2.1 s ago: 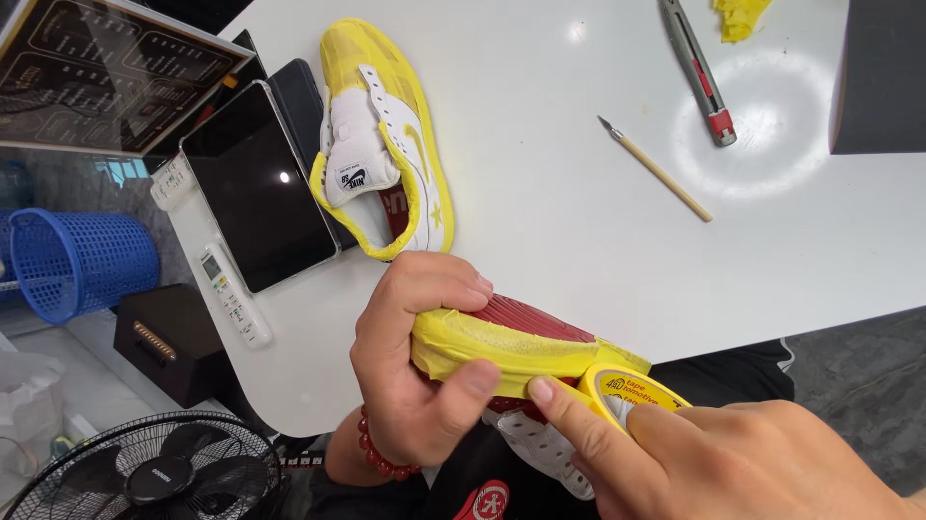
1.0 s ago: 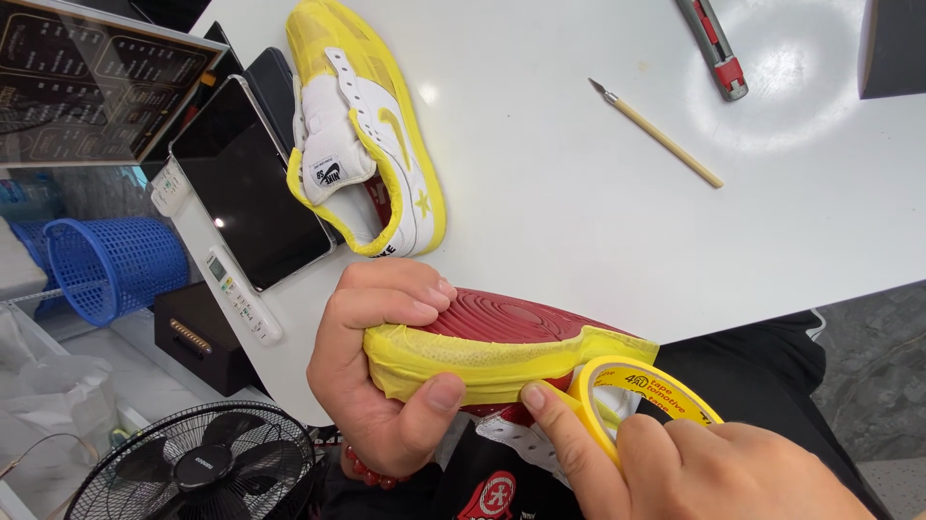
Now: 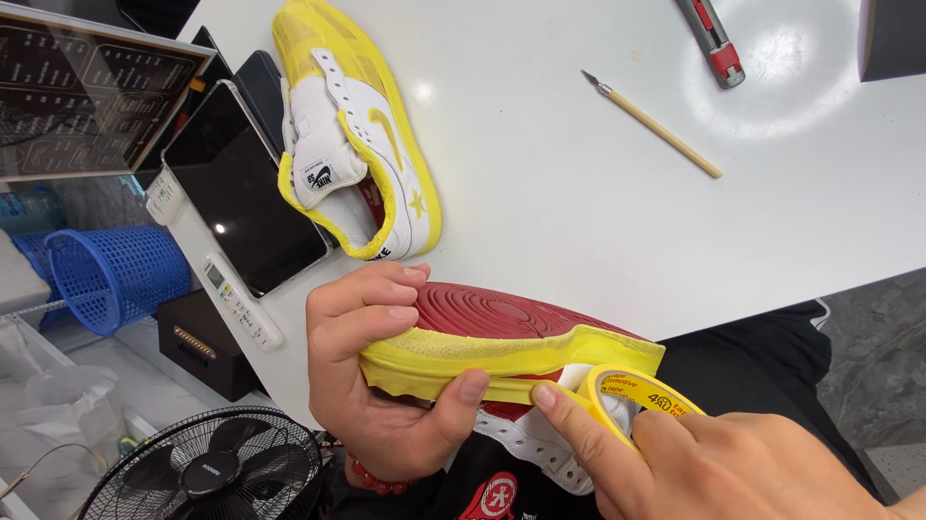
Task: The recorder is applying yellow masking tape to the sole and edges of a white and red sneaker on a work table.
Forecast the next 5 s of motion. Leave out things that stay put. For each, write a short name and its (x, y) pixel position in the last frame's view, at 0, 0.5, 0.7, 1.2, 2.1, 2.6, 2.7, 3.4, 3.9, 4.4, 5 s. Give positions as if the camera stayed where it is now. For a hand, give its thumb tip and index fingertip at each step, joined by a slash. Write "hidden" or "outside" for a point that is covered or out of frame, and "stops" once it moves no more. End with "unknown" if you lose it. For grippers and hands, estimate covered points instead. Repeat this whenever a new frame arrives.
white and red sneaker: (509, 361) (509, 356) (512, 354) (512, 351) (529, 343) (522, 340) (519, 338) (492, 339) (484, 340) (471, 348) (494, 391)
narrow yellow masking tape roll: (644, 407) (627, 408) (627, 414) (650, 419) (646, 410) (635, 400) (635, 402) (597, 377) hidden hidden (557, 351)
left hand: (478, 364)/(408, 317) (475, 361)/(399, 303) (474, 364)/(393, 310) (472, 362)/(388, 306) (508, 349)/(422, 292) (500, 352)/(412, 296) (497, 350)/(406, 293) (497, 349)/(393, 290) (489, 351)/(389, 302) (479, 360)/(418, 321) (491, 375)/(468, 329)
right hand: (621, 495)/(572, 400) (602, 497)/(548, 400) (615, 499)/(553, 395) (644, 503)/(584, 420) (610, 490)/(567, 395) (608, 488)/(564, 398) (611, 489)/(570, 402) (602, 442)/(557, 386) (586, 427)/(600, 406) (580, 438)/(548, 379) (569, 406)/(549, 371)

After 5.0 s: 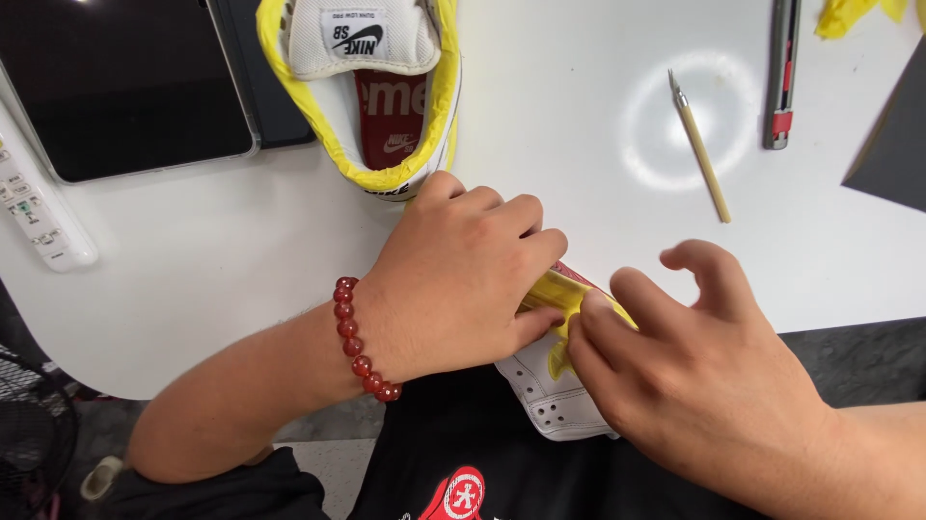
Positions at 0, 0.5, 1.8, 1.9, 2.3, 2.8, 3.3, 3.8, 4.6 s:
white and red sneaker: (557, 339) (547, 338) (575, 339) (580, 340) (589, 339) (592, 343) (588, 357) (583, 382) (600, 331)
narrow yellow masking tape roll: (615, 311) (637, 391) (694, 360) (769, 350) (879, 412) outside (880, 225) (868, 364) (663, 326)
left hand: (555, 322)/(536, 265) (546, 334)/(528, 278) (512, 319)/(522, 285) (511, 315)/(531, 285) (498, 309)/(529, 279) (493, 321)/(518, 289) (458, 305)/(456, 259) (415, 316)/(422, 263) (501, 272)/(469, 213)
right hand: (615, 367)/(601, 329) (593, 348)/(583, 330) (693, 312)/(692, 297) (732, 288)/(739, 277) (758, 309)/(756, 298) (832, 248)/(801, 250) (832, 171)/(792, 158) (750, 221)/(729, 186) (750, 176)/(693, 148)

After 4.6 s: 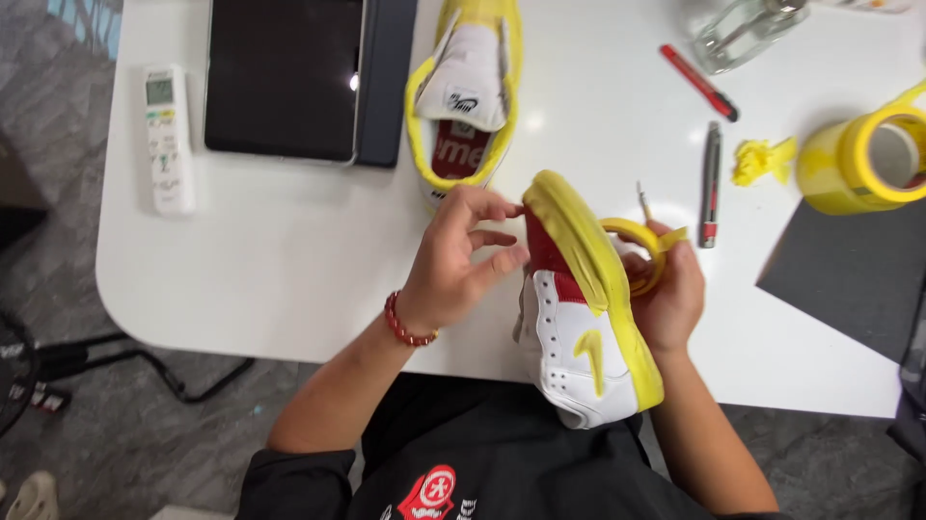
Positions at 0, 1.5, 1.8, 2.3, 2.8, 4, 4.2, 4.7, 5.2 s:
white and red sneaker: (583, 303) (602, 295) (597, 296) (590, 303) (617, 314) (585, 320) (589, 310) (633, 307) (621, 300)
narrow yellow masking tape roll: (627, 257) (652, 262) (646, 221) stops
strip of yellow masking tape: hidden hidden hidden hidden hidden hidden (582, 253) (626, 259) (617, 241)
left hand: (522, 251)/(510, 208) (610, 202)/(576, 166) (593, 202)/(570, 158) (578, 220)/(584, 161) (635, 293)/(639, 192) (569, 291)/(592, 216) (566, 280)/(588, 207) (624, 302)/(619, 217) (603, 277)/(606, 200)
right hand: (686, 244)/(651, 226) (718, 281)/(728, 265) (729, 287)/(727, 262) (634, 321)/(645, 295) (652, 326)/(673, 296) (640, 330)/(662, 304) (625, 328)/(643, 304) (666, 298)/(692, 284) (652, 298)/(676, 281)

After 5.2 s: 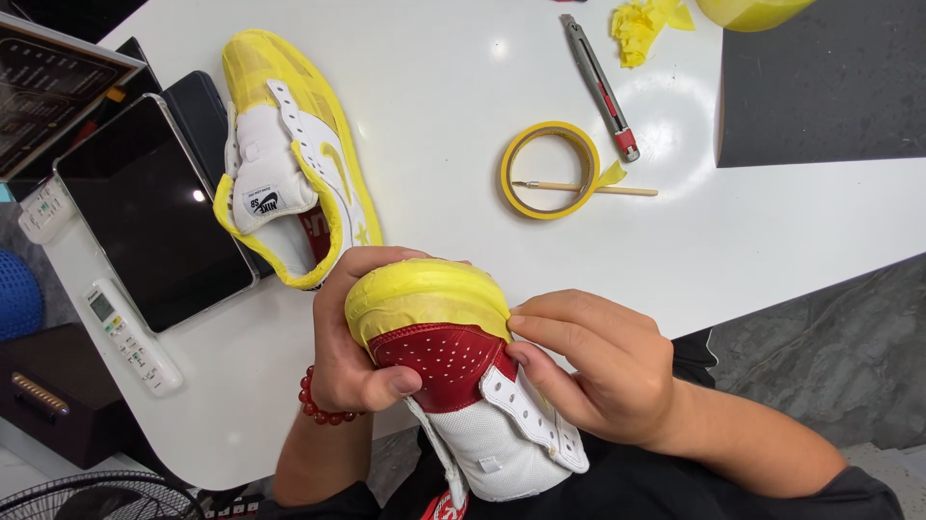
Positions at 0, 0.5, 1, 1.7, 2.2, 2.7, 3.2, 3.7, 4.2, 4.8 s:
white and red sneaker: (463, 376) (462, 376) (475, 391) (532, 416) (501, 391) (500, 360) (494, 343) (485, 355) (478, 368) (478, 368)
strip of yellow masking tape: (434, 311) (491, 305) (465, 312) (547, 279) (529, 279) (506, 145) (446, 253) (424, 239) (400, 248) (407, 280)
left hand: (417, 375)/(416, 261) (411, 369)/(420, 255) (435, 384)/(444, 270) (530, 408)/(554, 253) (491, 391)/(497, 316) (476, 260)/(460, 250) (466, 236)/(443, 236) (443, 261)/(429, 261) (433, 292)/(415, 276) (365, 343)/(346, 221)
right hand: (509, 343)/(516, 320) (563, 315)/(572, 289) (563, 393)/(563, 310) (670, 207)/(656, 198) (584, 182)/(587, 106) (743, 1)/outside (483, 309)/(462, 280) (475, 336)/(453, 281) (483, 352)/(460, 280) (510, 389)/(513, 380)

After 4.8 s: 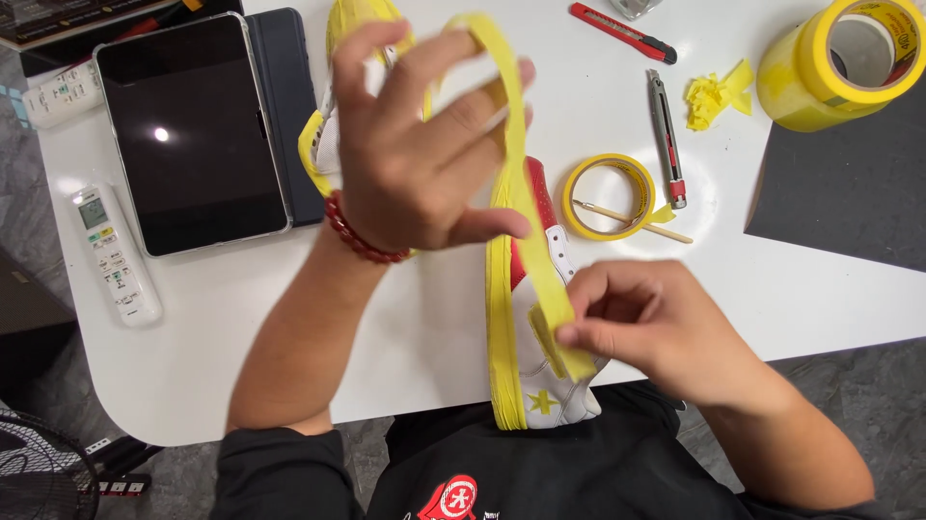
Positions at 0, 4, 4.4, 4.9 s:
strip of yellow masking tape: (521, 195) (548, 179) (552, 177) (557, 179)
left hand: (525, 216)/(503, 117) (572, 81)/(561, 106) (590, 81)/(571, 110) (591, 79)/(577, 116)
right hand: (567, 327)/(569, 322) (548, 307)/(544, 297) (544, 317)/(542, 305) (547, 329)/(547, 316)

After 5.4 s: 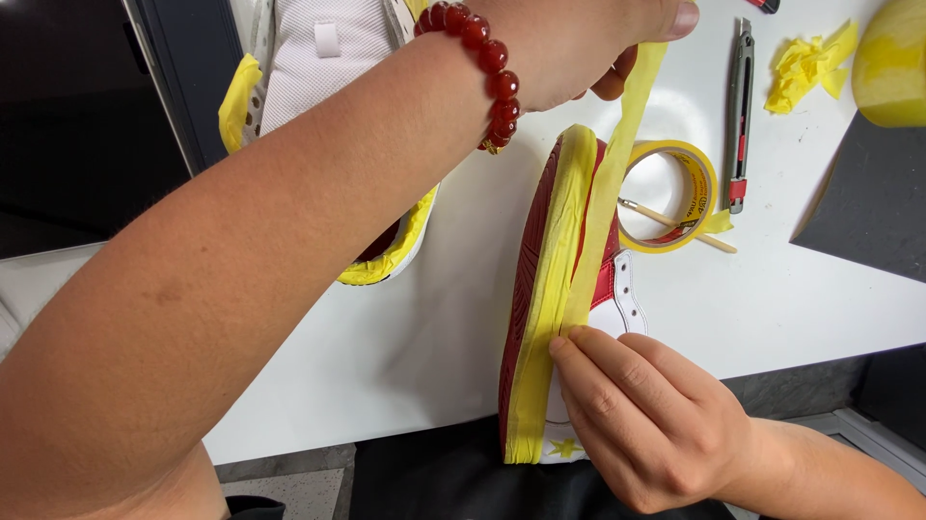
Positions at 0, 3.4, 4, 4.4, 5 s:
left hand: (692, 8)/(642, 51) (527, 43)/(531, 68) unknown
right hand: (588, 391)/(580, 360) (594, 333)/(629, 283) (594, 338)/(619, 326) (608, 337)/(645, 291) (593, 323)/(620, 276)

